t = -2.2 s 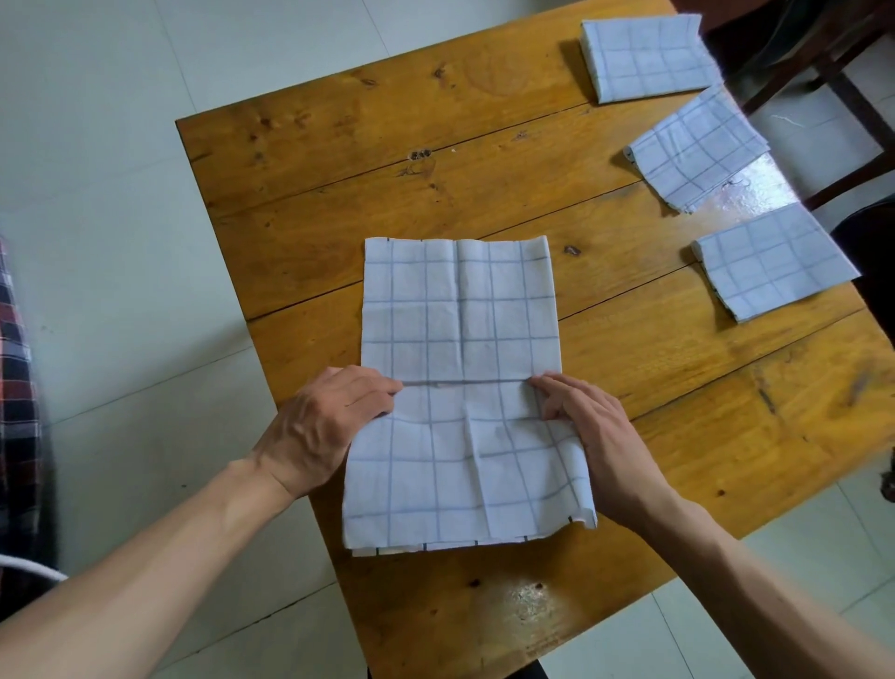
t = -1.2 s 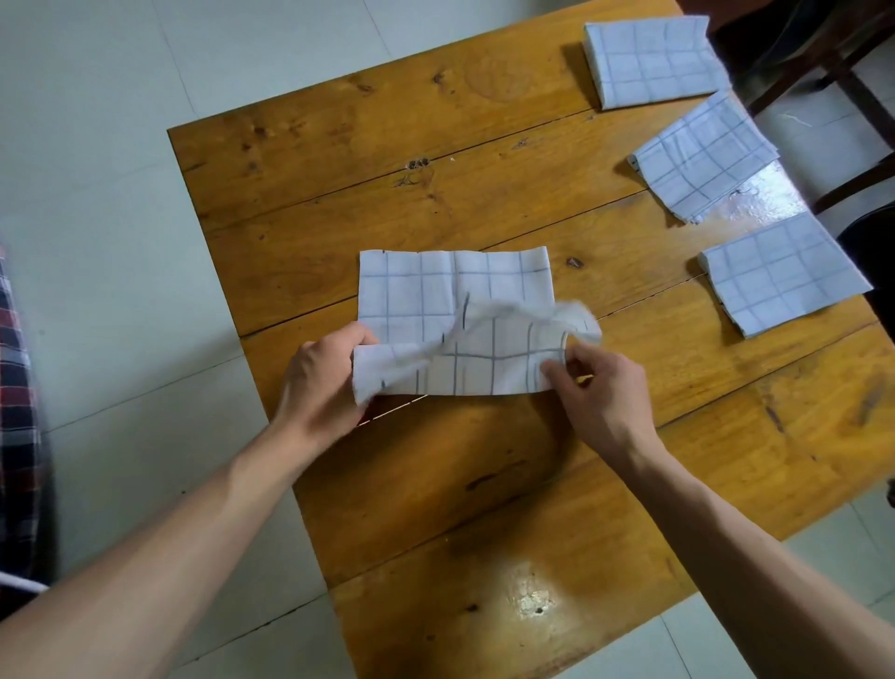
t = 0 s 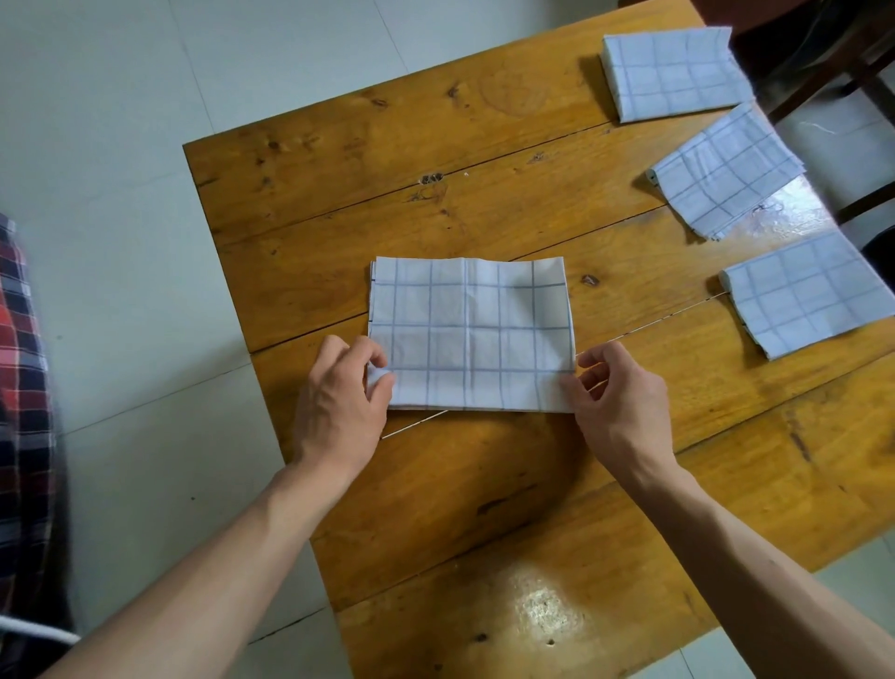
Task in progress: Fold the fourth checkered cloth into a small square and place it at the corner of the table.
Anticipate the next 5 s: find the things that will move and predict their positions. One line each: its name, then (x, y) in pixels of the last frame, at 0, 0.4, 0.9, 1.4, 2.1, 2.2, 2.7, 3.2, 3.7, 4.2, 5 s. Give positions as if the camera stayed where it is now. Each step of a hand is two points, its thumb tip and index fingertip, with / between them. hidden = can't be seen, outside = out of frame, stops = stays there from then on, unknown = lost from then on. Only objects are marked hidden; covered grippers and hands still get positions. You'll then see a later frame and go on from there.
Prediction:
left hand: (391, 371)/(382, 362) (418, 389)/(394, 374) (411, 392)/(391, 378) (408, 384)/(389, 378) (507, 473)/(510, 416) (496, 477)/(501, 418) (437, 464)/(430, 408) (388, 460)/(382, 410) (457, 410)/(441, 388) (459, 418)/(457, 381) (364, 401)/(400, 374)
right hand: (566, 366)/(580, 357) (504, 397)/(498, 347) (489, 390)/(518, 320) (512, 397)/(537, 309) (521, 390)/(535, 310) (520, 400)/(537, 308) (538, 412)/(536, 312) (548, 417)/(549, 292) (519, 387)/(549, 281) (494, 419)/(502, 314) (495, 431)/(502, 312)

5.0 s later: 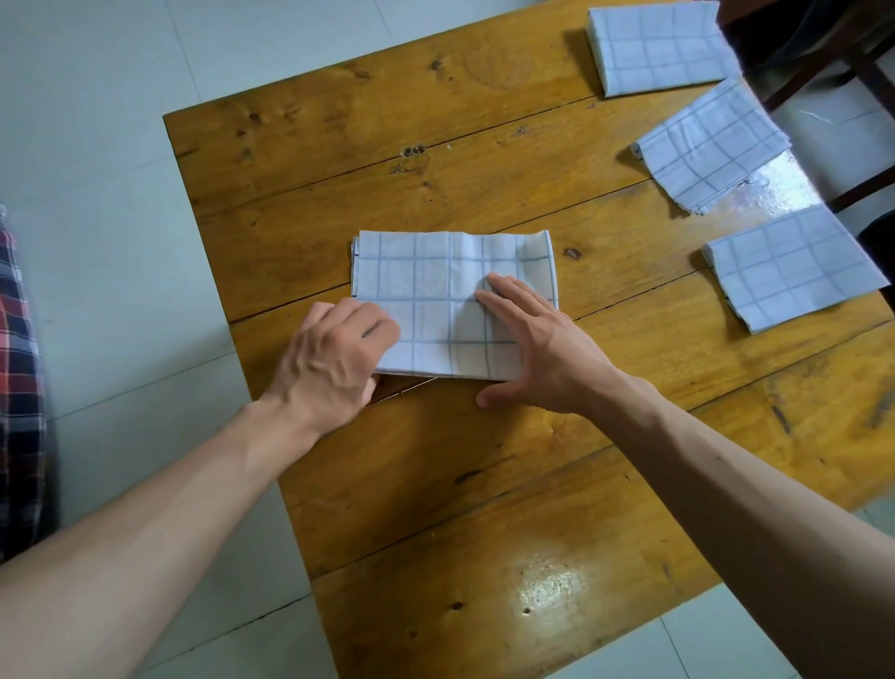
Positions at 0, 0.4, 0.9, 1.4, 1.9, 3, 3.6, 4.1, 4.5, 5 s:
white checkered cloth: (456, 304) (467, 305) (487, 338) (487, 388) (491, 378) (493, 337) stops
left hand: (343, 372)/(379, 344) (416, 369)/(424, 340) (398, 364)/(399, 385) (401, 459)/(423, 454) (408, 481)/(429, 444) (440, 354)/(410, 305) (435, 356)/(448, 348) (446, 358)/(433, 350) (514, 362)/(533, 307) (481, 375)/(452, 293)
right hand: (473, 401)/(483, 284) (459, 381)/(446, 339) (496, 388)/(500, 372) (542, 424)/(538, 398) (563, 418)/(559, 395) (569, 363)/(568, 369) (510, 378)/(480, 353) (518, 371)/(534, 306) (515, 368)/(534, 297) (517, 381)/(542, 290)

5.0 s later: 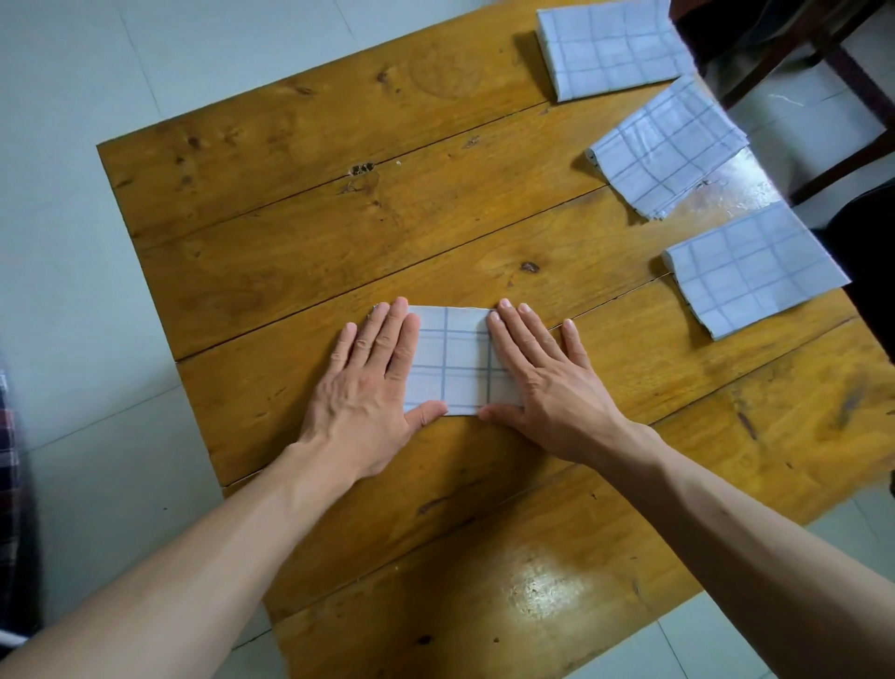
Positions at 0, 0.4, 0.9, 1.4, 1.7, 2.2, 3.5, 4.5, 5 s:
white checkered cloth: (453, 360) (451, 361) (452, 361) (464, 365) (532, 436) hidden hidden hidden hidden
left hand: (440, 400)/(407, 316) (396, 407)/(406, 344) (390, 427)/(404, 388) (402, 389)/(399, 393) (406, 440)/(406, 448) unknown
right hand: (476, 405)/(498, 308) (506, 412)/(503, 326) (506, 438)/(503, 327) (523, 387)/(511, 379) (631, 404)/(621, 397) unknown

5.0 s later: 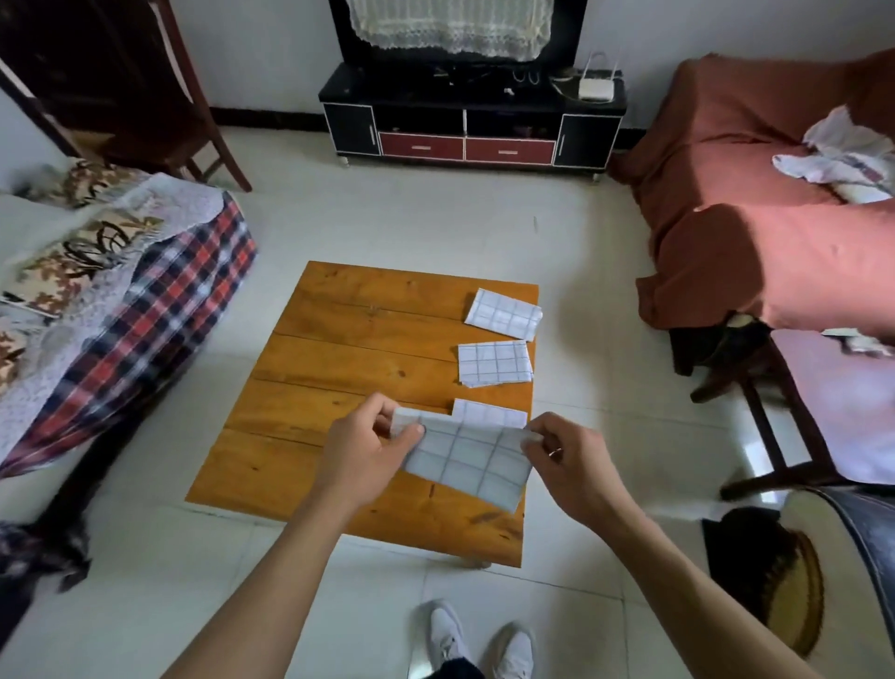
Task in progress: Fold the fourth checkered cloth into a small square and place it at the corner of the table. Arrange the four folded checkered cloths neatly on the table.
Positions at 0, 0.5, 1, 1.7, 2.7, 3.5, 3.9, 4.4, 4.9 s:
white checkered cloth: (466, 456) (464, 489) stops
left hand: (419, 425)/(400, 433) (428, 470)/(423, 476) (425, 458)/(427, 460) (430, 464)/(425, 452) (447, 495)/(437, 459) (420, 453)/(406, 437) (451, 450)/(437, 451) (503, 469)/(483, 472) (559, 470)/(533, 480)
right hand: (527, 438)/(525, 449) (505, 478)/(506, 487) (498, 476)/(497, 481) (495, 480)/(504, 473) (487, 512)/(488, 477) (458, 434)/(451, 416) (504, 411)/(484, 393) (575, 381)/(549, 355) (615, 349)/(580, 321)

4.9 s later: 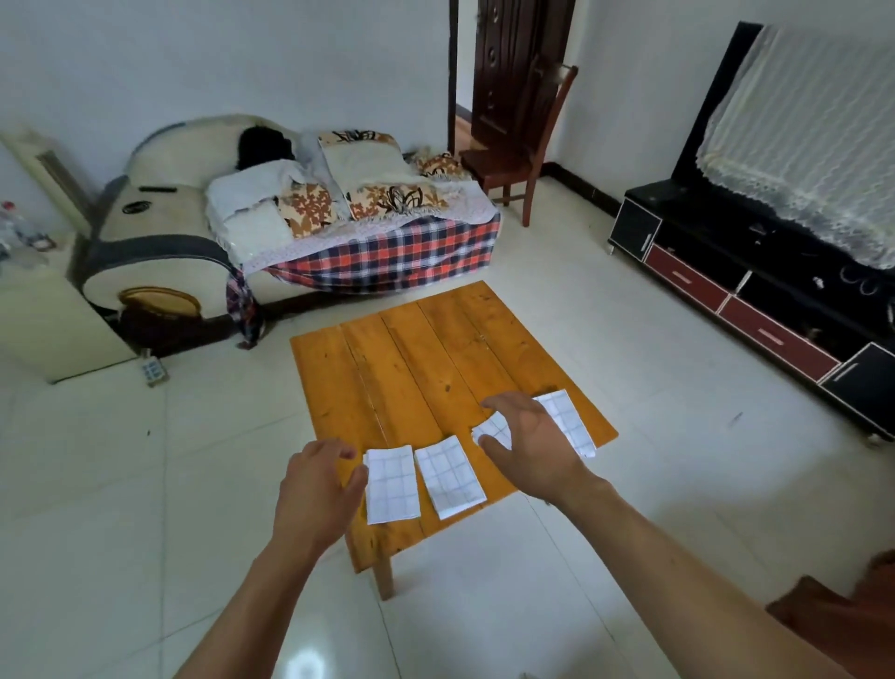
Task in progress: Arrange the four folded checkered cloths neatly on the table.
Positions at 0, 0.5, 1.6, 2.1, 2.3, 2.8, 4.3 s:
white checkered cloth: (450, 477) (450, 477) (450, 477) (445, 474) (446, 469) (441, 458) (443, 454)
left hand: (364, 459)/(351, 449) (424, 497)/(411, 484) (395, 509)/(386, 498) (415, 517)/(395, 488) (419, 516)/(396, 494) (419, 497)/(396, 479) (480, 470)/(466, 460)
right hand: (477, 433)/(483, 397) (522, 448)/(517, 416) (449, 501)/(451, 462) (441, 509)/(441, 474) (441, 502)/(443, 468) (439, 490)/(438, 455) (507, 463)/(498, 438)

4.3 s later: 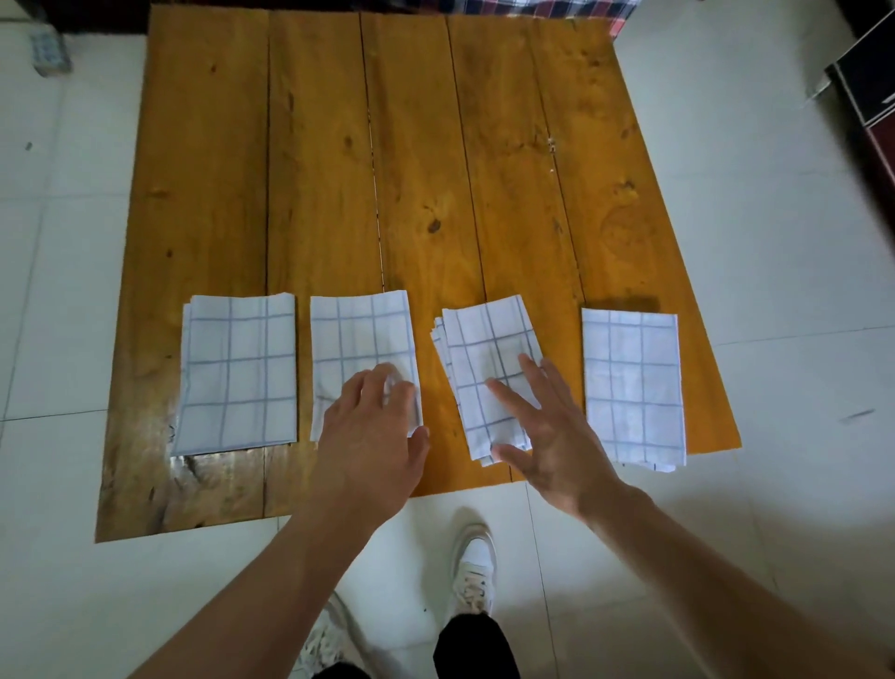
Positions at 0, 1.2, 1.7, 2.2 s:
white checkered cloth: (494, 377) (477, 361) stops
white checkered cloth: (633, 388) (633, 388) (632, 385) (617, 369)
left hand: (426, 427)/(408, 392) (428, 427)/(415, 385) (523, 415)/(508, 369) (533, 416)/(520, 367)
right hand: (487, 435)/(493, 372) (457, 422)/(478, 355) (580, 431)/(593, 361) (602, 420)/(600, 358)

